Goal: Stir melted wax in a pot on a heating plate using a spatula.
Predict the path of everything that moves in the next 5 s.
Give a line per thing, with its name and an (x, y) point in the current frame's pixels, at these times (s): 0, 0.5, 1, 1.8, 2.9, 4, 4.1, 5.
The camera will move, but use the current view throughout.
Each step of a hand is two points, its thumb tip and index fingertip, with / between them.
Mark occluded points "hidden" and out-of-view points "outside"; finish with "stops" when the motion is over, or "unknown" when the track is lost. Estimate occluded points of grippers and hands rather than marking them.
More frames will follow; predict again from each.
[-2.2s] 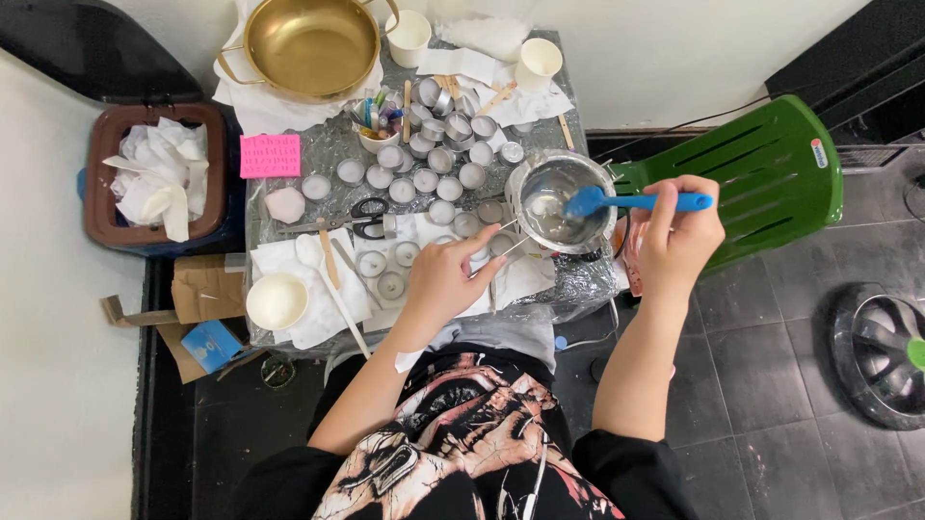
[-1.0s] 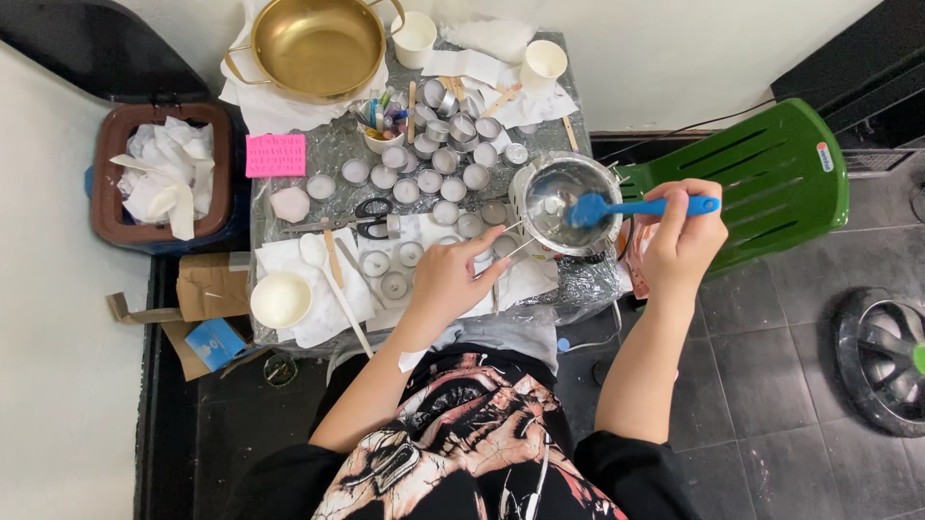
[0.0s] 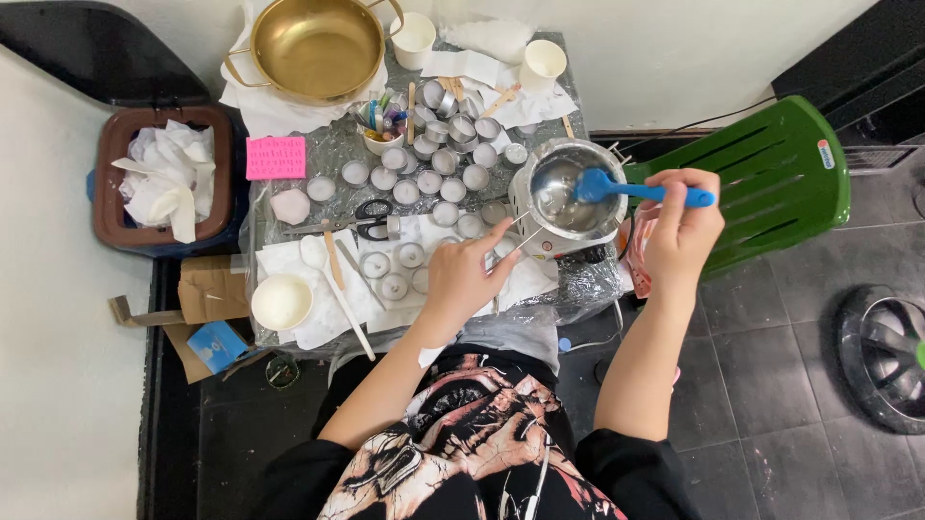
blue silicone spatula: (643, 191) (636, 201) (667, 230) (662, 223) (658, 224) (655, 218) (655, 218) (658, 188)
steel melting pot with wire handle: (575, 192) (578, 187) (605, 184) (605, 184) (605, 184) (605, 184) (605, 184) (589, 196)
left hand: (518, 256)/(511, 221) (521, 254)/(514, 218) (583, 301)/(584, 262) (580, 294)/(598, 267) (576, 288)/(580, 261) (580, 302)/(598, 263) (580, 303)/(596, 266) (522, 259)/(518, 225)
right hand: (675, 180)/(670, 181) (676, 183)/(668, 186) (707, 251)/(709, 243) (698, 245)/(699, 239) (691, 242)/(692, 231) (692, 233)/(684, 225) (693, 234)/(685, 225) (688, 189)/(690, 187)

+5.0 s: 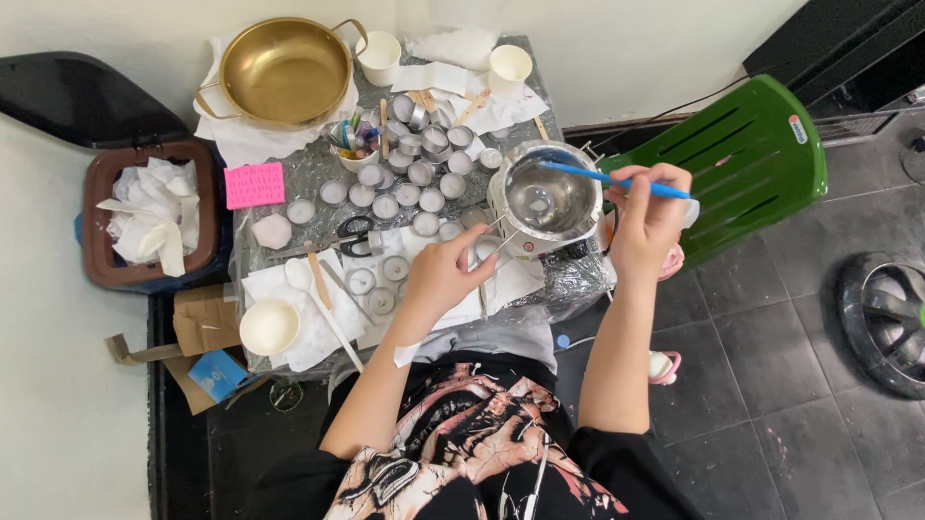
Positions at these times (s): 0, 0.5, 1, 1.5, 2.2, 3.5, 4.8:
blue silicone spatula: (613, 179) (614, 196) (599, 224) (608, 206) (604, 219) (609, 192) (609, 229)
left hand: (494, 262)/(487, 229) (490, 263)/(483, 231) (490, 268)/(485, 234) (498, 269)/(478, 257) (504, 271)/(479, 262) (504, 274)/(481, 266) (507, 274)/(482, 272)
right hand: (641, 177)/(644, 175) (644, 190)/(641, 188) (623, 214)/(624, 212) (616, 203)/(621, 201) (619, 201)/(619, 211) (627, 189)/(623, 188) (633, 219)/(626, 228)

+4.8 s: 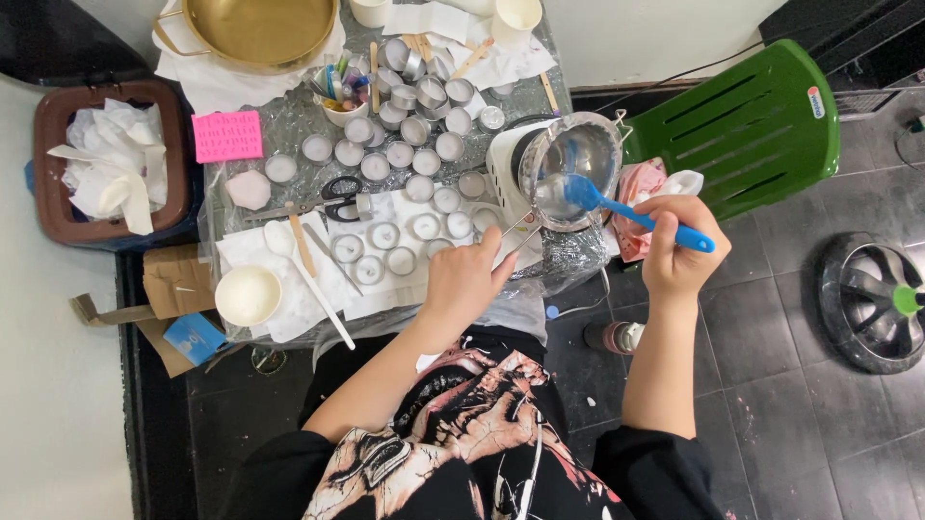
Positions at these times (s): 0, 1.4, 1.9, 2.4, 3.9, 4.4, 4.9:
blue silicone spatula: (636, 217) (602, 181) (643, 175) (635, 188) (604, 225) (596, 233) (598, 223)
right hand: (666, 208)/(653, 216) (593, 202)/(606, 191) (661, 190)/(660, 187) (646, 196)/(650, 194) (652, 206)/(623, 227) (637, 220)/(606, 236) (653, 219)/(610, 228)

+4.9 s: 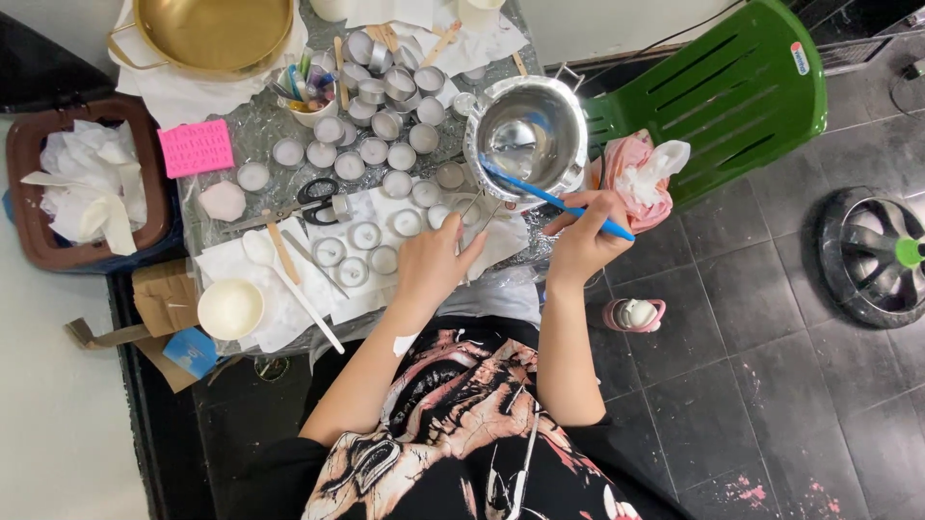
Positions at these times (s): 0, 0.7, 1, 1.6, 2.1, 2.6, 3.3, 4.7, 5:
blue silicone spatula: (558, 202) (573, 178) (567, 163) (573, 187) (593, 189) (581, 182) (593, 188) (622, 169) (626, 160)
left hand: (485, 237)/(458, 237) (483, 237)/(457, 236) (482, 238)/(455, 237) (483, 235)/(456, 234) (483, 238)/(456, 235) (483, 237)/(456, 237) (485, 236)/(456, 237) (494, 241)/(466, 244) (498, 243)/(480, 244)
right hand: (609, 194)/(571, 206) (609, 195)/(608, 182) (632, 192)/(600, 183) (628, 197)/(600, 203) (653, 201)/(622, 205) (640, 175)/(613, 179) (637, 175)/(632, 187) (660, 179)/(686, 181) (653, 167)/(667, 152)

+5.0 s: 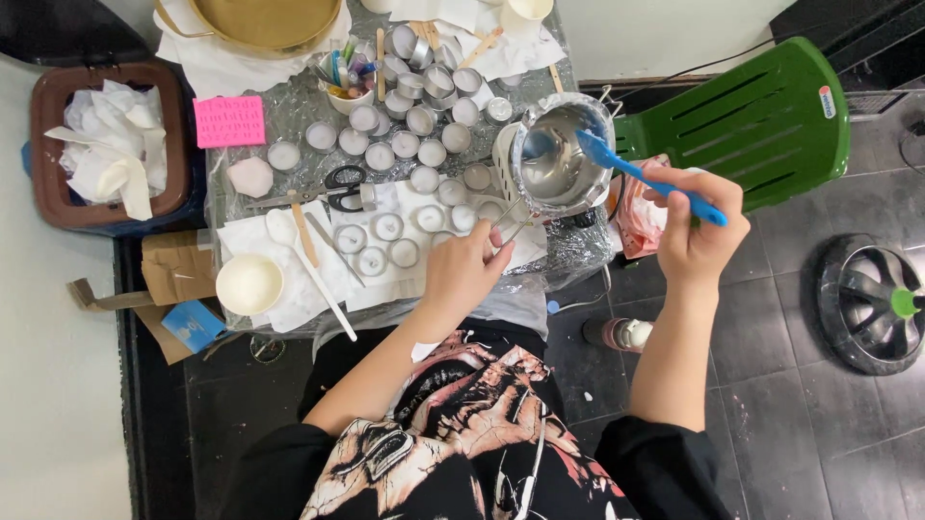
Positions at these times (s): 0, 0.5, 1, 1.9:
blue silicone spatula: (649, 178) (625, 165) (619, 161) (599, 178)
left hand: (513, 246)/(494, 245) (540, 254)/(547, 228) (577, 220)/(574, 241) (585, 224)/(580, 245)
right hand: (675, 187)/(689, 174) (636, 161)/(646, 155) (622, 180)/(640, 172) (605, 201)/(610, 191)

